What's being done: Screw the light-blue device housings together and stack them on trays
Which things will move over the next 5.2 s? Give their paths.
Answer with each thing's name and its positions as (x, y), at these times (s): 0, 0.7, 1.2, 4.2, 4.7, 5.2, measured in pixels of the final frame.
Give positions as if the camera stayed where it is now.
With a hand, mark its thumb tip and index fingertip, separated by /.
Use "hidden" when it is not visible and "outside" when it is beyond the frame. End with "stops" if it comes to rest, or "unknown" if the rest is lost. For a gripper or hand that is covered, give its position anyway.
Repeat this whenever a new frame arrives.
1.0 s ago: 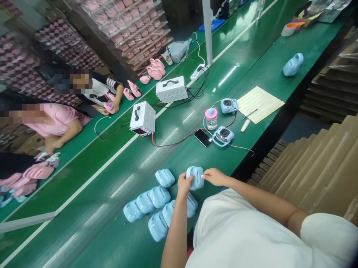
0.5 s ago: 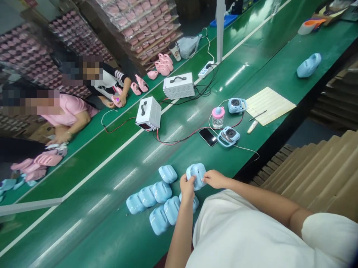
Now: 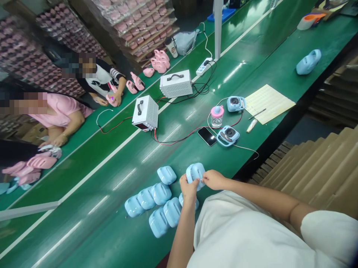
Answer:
light-blue device housing: (195, 175) (175, 163) (179, 169) stops
left hand: (197, 177)/(193, 175) (176, 160)/(174, 161) (169, 214)/(162, 217) unknown
right hand: (203, 180)/(207, 185) (210, 169)/(214, 174) (190, 214)/(192, 210) unknown

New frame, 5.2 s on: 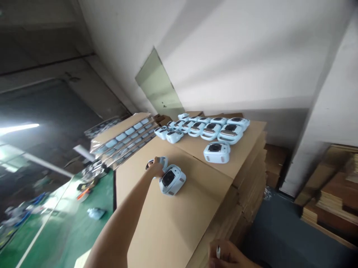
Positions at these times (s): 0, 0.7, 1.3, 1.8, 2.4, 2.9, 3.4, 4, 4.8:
white charging cable: (218, 252) outside hidden hidden hidden hidden hidden hidden hidden
pair of light-blue device housings: (167, 174) outside hidden hidden hidden hidden hidden hidden hidden
left hand: (166, 172)/(165, 167) outside unknown
right hand: (209, 263)/outside outside unknown

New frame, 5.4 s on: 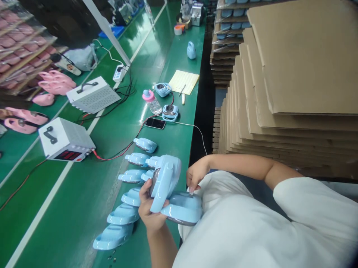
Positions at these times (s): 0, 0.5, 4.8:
white charging cable: (201, 134) (194, 133) outside
left hand: (172, 203)/(166, 203) (175, 203)/(171, 199) outside/(343, 13)
right hand: (191, 195)/(199, 189) (193, 199)/(201, 190) outside

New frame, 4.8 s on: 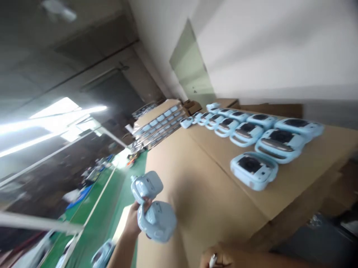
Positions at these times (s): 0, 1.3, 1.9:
white charging cable: (213, 260) outside outside

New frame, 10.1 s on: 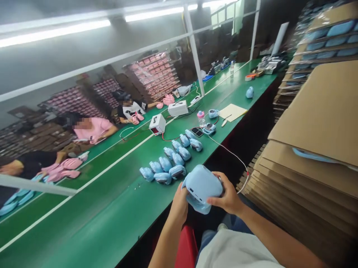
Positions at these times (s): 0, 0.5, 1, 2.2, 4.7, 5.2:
white charging cable: (242, 162) (208, 145) (204, 136) (204, 137) hidden hidden
pair of light-blue device housings: (201, 188) (176, 196) (171, 175) (162, 176) (159, 186) (160, 194)
left hand: (192, 188)/(192, 187) (170, 195)/(171, 197) (169, 177)/(167, 182) (158, 180)/(158, 184) (157, 187)/(156, 191) (158, 194)/(159, 196)
right hand: (209, 199)/(214, 175) (175, 172)/(175, 173) (176, 169)/(179, 171) (174, 174)/(177, 177) unknown

